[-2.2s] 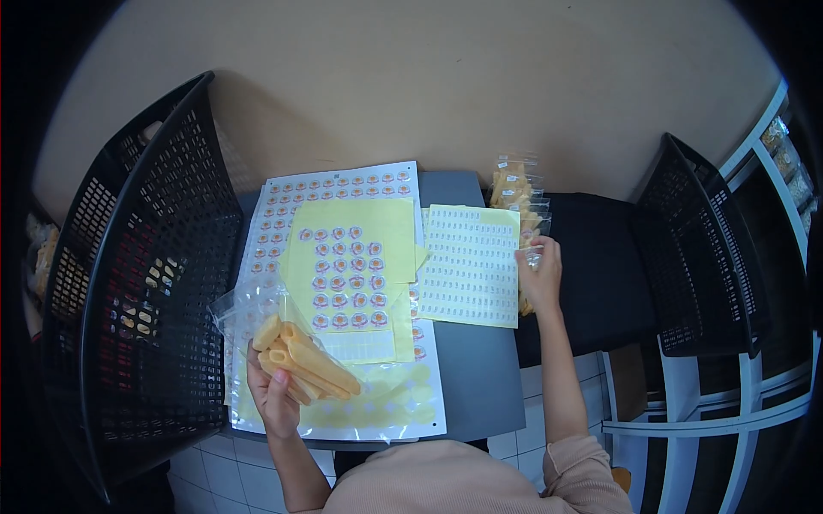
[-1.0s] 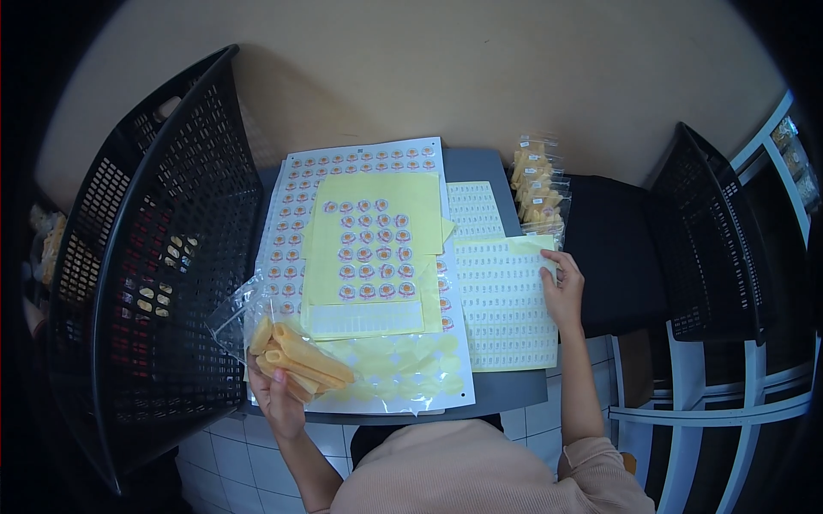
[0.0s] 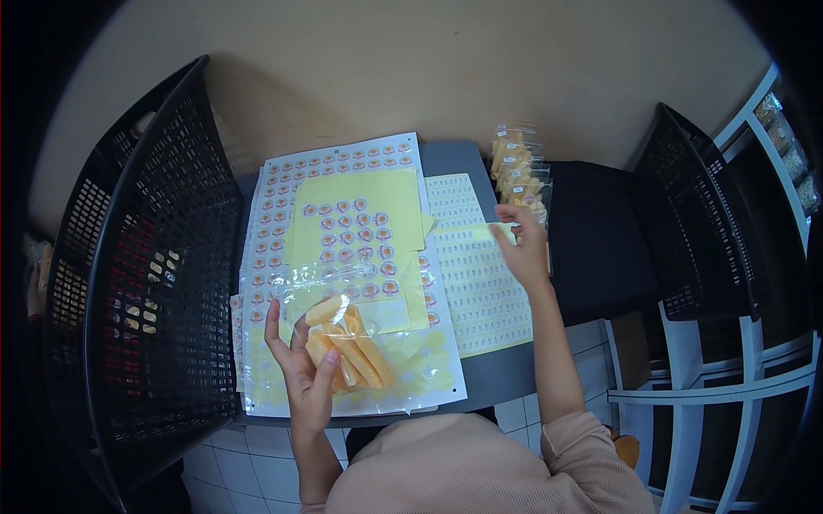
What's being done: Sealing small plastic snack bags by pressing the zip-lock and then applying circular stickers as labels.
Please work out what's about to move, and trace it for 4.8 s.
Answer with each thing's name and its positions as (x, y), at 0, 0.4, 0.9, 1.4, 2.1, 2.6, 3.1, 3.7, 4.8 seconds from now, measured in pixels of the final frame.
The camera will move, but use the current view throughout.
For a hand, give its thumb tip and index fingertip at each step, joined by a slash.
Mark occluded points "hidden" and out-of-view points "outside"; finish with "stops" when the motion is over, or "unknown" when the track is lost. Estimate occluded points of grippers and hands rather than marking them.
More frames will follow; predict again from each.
clear zip bag of yellow snack rolls: (342, 337) (338, 337) (335, 337) (343, 332) (364, 309) (357, 302) (362, 300) (370, 297) (253, 386)
yellow sheet of small white labels: (480, 289) (471, 286) (471, 286) (472, 288) (456, 285) stops
small white label: hidden hidden hidden hidden hidden (329, 308) (335, 307) hidden (206, 390)
left hand: (336, 349)/(275, 300) (329, 350)/(274, 306) (326, 349)/(277, 306) (337, 345)/(300, 300) (391, 324)/(340, 285) (390, 329)/(329, 286) (387, 327)/(329, 286) (391, 334)/(335, 290) (261, 400)/(202, 377)
right hand: (501, 224)/(503, 210) (471, 245)/(479, 220) (471, 244)/(476, 223) (474, 241)/(478, 234) (370, 301)/(367, 295) (341, 309)/(341, 301) (343, 310)/(347, 298) (343, 314)/(369, 260) (395, 221)/(390, 212)

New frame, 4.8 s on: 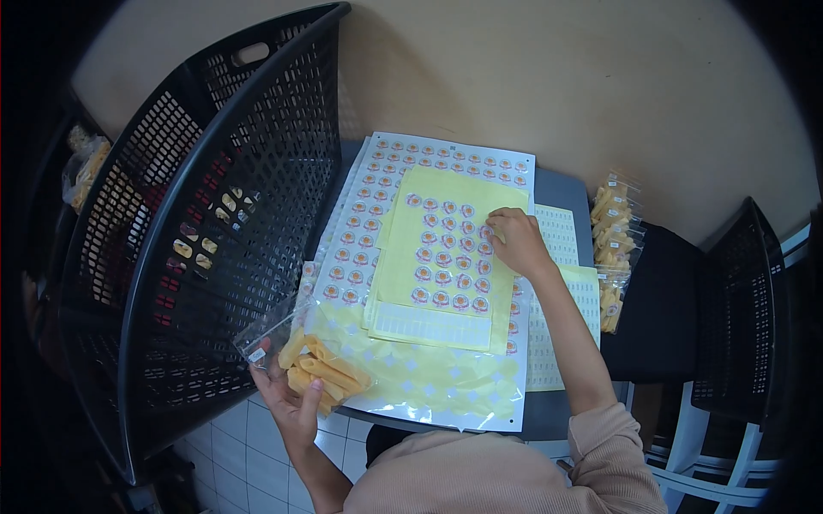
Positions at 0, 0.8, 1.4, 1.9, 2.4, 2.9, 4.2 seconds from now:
clear zip bag of yellow snack rolls: (312, 364) (325, 356) (321, 361) (319, 355) (323, 355) (344, 341) (464, 275)
yellow sheet of round logo stickers: (451, 244) (451, 253) (454, 240) (458, 238) (461, 242) (463, 231) (463, 231)
small white label: (257, 355) (269, 345) (271, 352) (273, 342) (280, 339) (296, 318) (403, 291)
round logo sticker: (414, 200) (416, 199) (410, 202) (417, 199) (425, 196) (422, 166) (500, 306)
left hand: (317, 380)/(256, 339) (329, 373)/(271, 331) (326, 379)/(272, 339) (325, 376)/(274, 327) (329, 374)/(284, 326) (348, 359)/(305, 311) (465, 311)/(412, 269)
right hand: (496, 237)/(492, 225) (424, 209)/(431, 203) (414, 202)/(424, 201) (419, 193)/(425, 196) (420, 188)/(424, 192) (430, 160)/(430, 167) (495, 299)/(494, 295)

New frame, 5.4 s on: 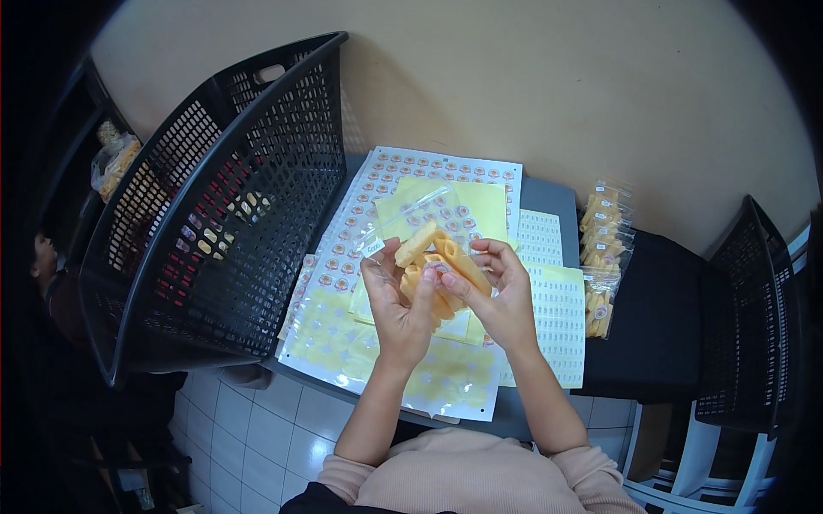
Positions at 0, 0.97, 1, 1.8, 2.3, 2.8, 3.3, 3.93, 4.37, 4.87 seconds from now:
clear zip bag of yellow snack rolls: (432, 262) (472, 279) (473, 278) (567, 309) (601, 326) (593, 330) (597, 305) (591, 308) (607, 308) (607, 308)
small white label: (374, 251) (432, 249) (434, 248) (556, 290) (592, 303) (582, 310) (589, 283) (581, 284) (602, 283) hidden
round logo sticker: (435, 272) (480, 290) (482, 289) (569, 321) (602, 332) (593, 337) (599, 311) (592, 313) (596, 314) (600, 315)
clear zip bag of yellow snack rolls: (598, 306) (598, 306) (598, 306) (598, 306) (598, 306) (597, 292) (610, 275) stops
left hand: (428, 271)/(394, 244) (470, 303)/(443, 251) (474, 303)/(446, 249) (530, 333)/(500, 269) (579, 269)/(582, 253) (580, 268)/(582, 263) (605, 273)/(597, 250) (608, 274)/(601, 259) (532, 257)/(524, 251) (203, 468)/(185, 449)
right hand: (446, 278)/(474, 250) (484, 273)/(503, 245) (486, 273)/(504, 245) (578, 331)/(582, 305) (609, 339)/(613, 325) (585, 355)/(612, 323) (588, 330)/(619, 301) (583, 340)/(617, 313) (591, 327)/(595, 310) (568, 306)/(568, 295)

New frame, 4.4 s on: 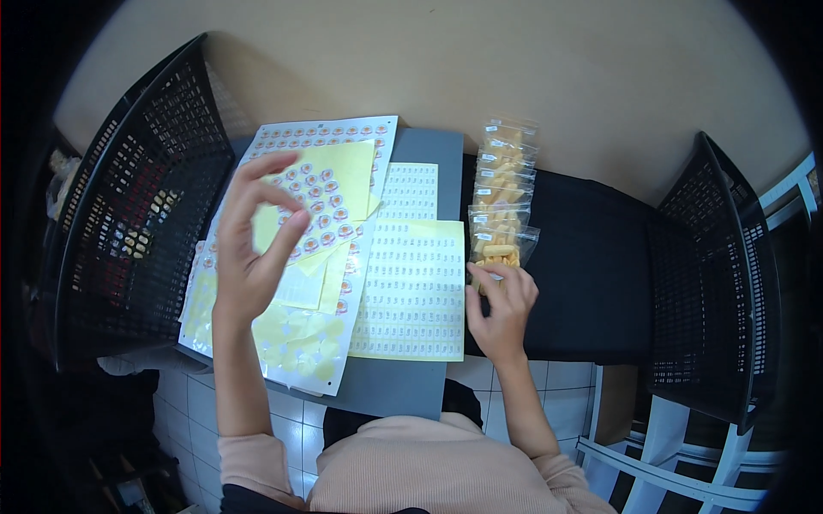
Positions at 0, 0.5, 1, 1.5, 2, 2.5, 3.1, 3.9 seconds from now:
clear zip bag of yellow snack rolls: (159, 206) (159, 206) (159, 206) (159, 206) (175, 204) (170, 151) (176, 185) (216, 299)
left hand: (305, 215)/(293, 210) (100, 419)/(89, 404) unknown
right hand: (475, 290)/(476, 269) (444, 266)/(442, 253) (564, 336)/(568, 340) (504, 383)/(522, 384) (465, 379)/(505, 373) (462, 369)/(486, 356) (312, 202)/(310, 201) (204, 265)/(206, 239)

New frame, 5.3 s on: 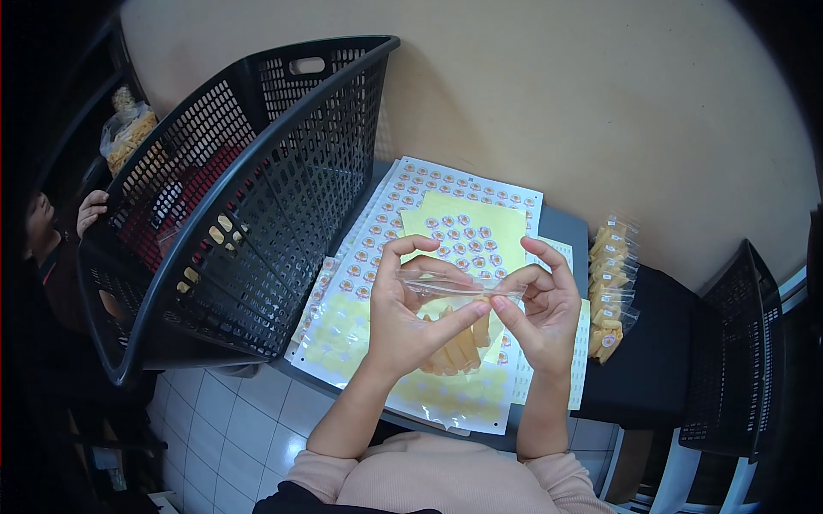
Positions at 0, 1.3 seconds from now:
right hand: (493, 301)/(524, 240) (490, 302)/(495, 291)

